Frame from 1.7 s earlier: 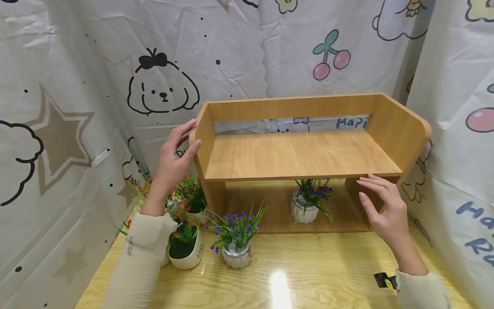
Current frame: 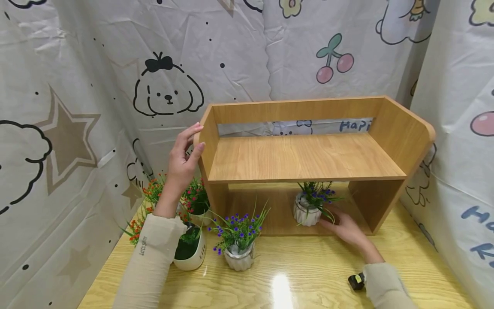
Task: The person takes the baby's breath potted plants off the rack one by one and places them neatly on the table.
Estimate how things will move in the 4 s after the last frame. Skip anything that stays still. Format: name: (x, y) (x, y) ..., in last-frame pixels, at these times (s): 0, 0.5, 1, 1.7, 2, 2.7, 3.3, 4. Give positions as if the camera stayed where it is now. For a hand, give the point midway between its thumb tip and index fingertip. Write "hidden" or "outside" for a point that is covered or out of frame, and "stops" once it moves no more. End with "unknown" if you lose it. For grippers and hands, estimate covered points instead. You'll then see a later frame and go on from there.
purple-flowered plant in white ribbed pot: (310, 205) (310, 205) (309, 205) (309, 206) (308, 208) (301, 215) (294, 228) (290, 236)
right hand: (318, 209) (313, 206) (307, 205) (307, 206) (304, 212) (299, 220) (292, 231) (288, 239)

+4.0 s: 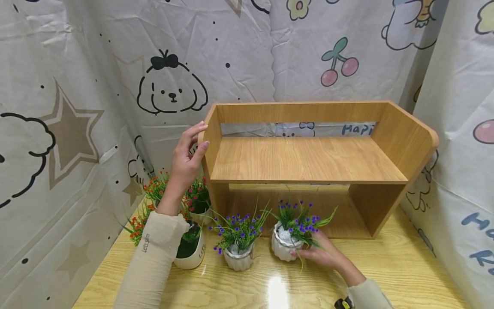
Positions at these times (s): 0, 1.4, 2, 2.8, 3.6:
purple-flowered plant in white ribbed pot: (291, 237) (288, 247) (291, 249) stops
right hand: (289, 240) (285, 250) (291, 253) stops

